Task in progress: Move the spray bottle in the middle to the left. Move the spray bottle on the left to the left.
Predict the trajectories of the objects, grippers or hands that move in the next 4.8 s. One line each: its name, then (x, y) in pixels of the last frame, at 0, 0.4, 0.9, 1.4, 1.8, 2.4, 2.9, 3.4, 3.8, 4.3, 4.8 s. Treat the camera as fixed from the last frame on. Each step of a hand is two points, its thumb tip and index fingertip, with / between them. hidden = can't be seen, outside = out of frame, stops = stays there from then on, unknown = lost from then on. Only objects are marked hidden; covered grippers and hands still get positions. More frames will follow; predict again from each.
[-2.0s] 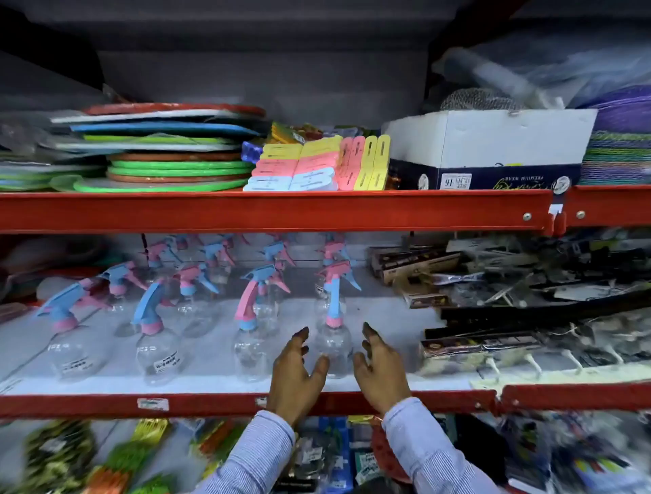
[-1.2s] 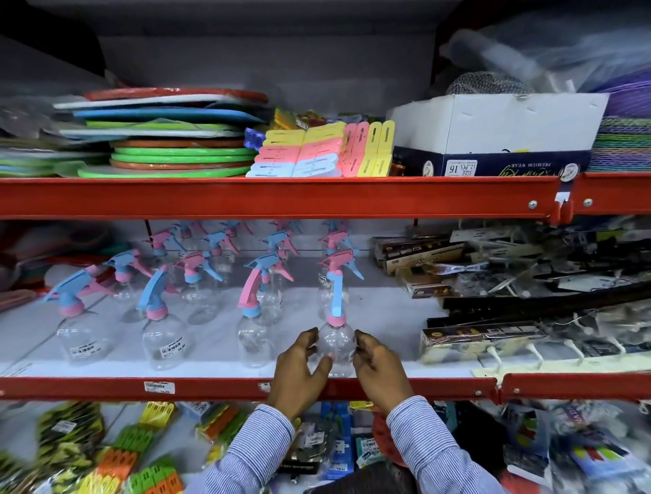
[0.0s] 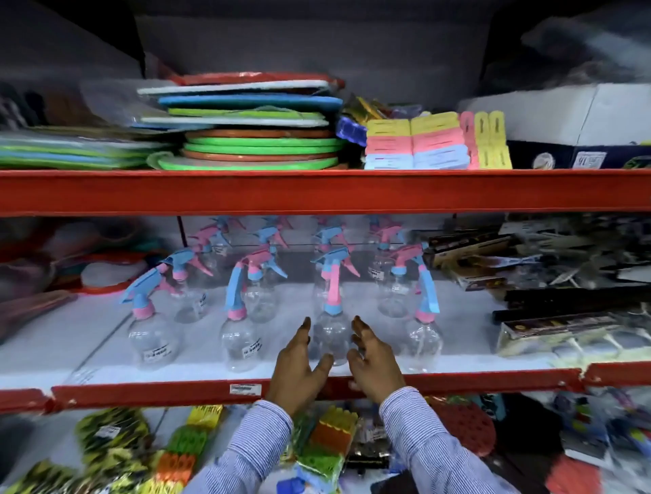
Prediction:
clear spray bottle with blue head: (148, 322) (148, 322) (148, 322) (148, 322) (148, 322) (148, 322) (148, 322) (148, 322) (148, 322) (142, 329) (139, 333)
left hand: (331, 354)/(309, 318) (332, 357)/(320, 328) (324, 373)/(304, 334) (241, 399)/(216, 360) (228, 369)/(205, 329) (228, 373)/(223, 336) (214, 387)/(199, 340) (122, 411)/(98, 361) (123, 366)/(112, 327) (106, 373)/(118, 334) (100, 378)/(109, 336)
right hand: (352, 349)/(356, 316) (355, 360)/(351, 326) (360, 372)/(365, 329) (281, 397)/(283, 349) (248, 362)/(272, 322) (254, 367)/(261, 330) (247, 382)/(264, 331) (163, 407)/(168, 352) (165, 356)/(186, 319) (166, 362)/(175, 329) (163, 363)/(174, 330)

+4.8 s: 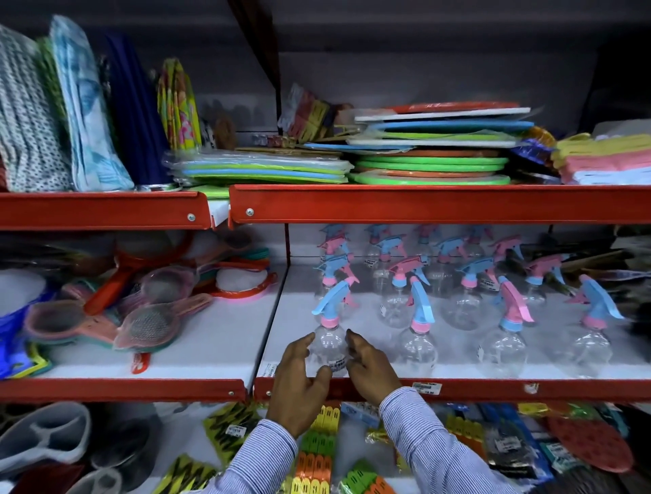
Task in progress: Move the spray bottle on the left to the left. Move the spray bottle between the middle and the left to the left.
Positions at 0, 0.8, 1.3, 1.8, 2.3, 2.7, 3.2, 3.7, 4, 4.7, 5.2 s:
left hand: (327, 368)/(322, 331) (325, 366)/(315, 329) (324, 368)/(316, 328) (354, 379)/(365, 367) (423, 377)/(409, 350) (427, 360)/(406, 330) (429, 372)/(403, 331) (426, 372)/(413, 328) (427, 372)/(411, 330) (492, 381)/(494, 355) (532, 377)/(500, 345)
right hand: (350, 359)/(348, 330) (353, 370)/(348, 340) (354, 371)/(350, 341) (443, 382)/(429, 370) (437, 364)/(424, 332) (443, 369)/(431, 344) (442, 370)/(428, 339) (441, 367)/(431, 342) (441, 367)/(431, 343) (552, 381)/(541, 368) (532, 368)/(512, 330)

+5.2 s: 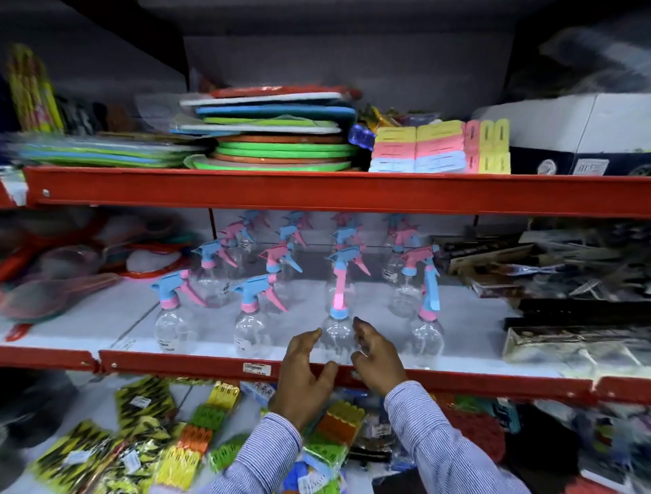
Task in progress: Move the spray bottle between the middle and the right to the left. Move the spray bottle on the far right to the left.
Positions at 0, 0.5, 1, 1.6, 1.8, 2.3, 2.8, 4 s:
left hand: (332, 363)/(323, 331) (331, 348)/(318, 316) (330, 356)/(322, 321) (330, 357)/(321, 320) (329, 357)/(322, 321) (346, 364)/(356, 340) (424, 366)/(415, 334) (426, 359)/(409, 323)
right hand: (357, 356)/(354, 319) (362, 353)/(364, 329) (364, 357)/(358, 332) (363, 358)/(358, 333) (362, 359)/(359, 332) (419, 375)/(403, 361) (445, 357)/(441, 323) (450, 364)/(439, 338)

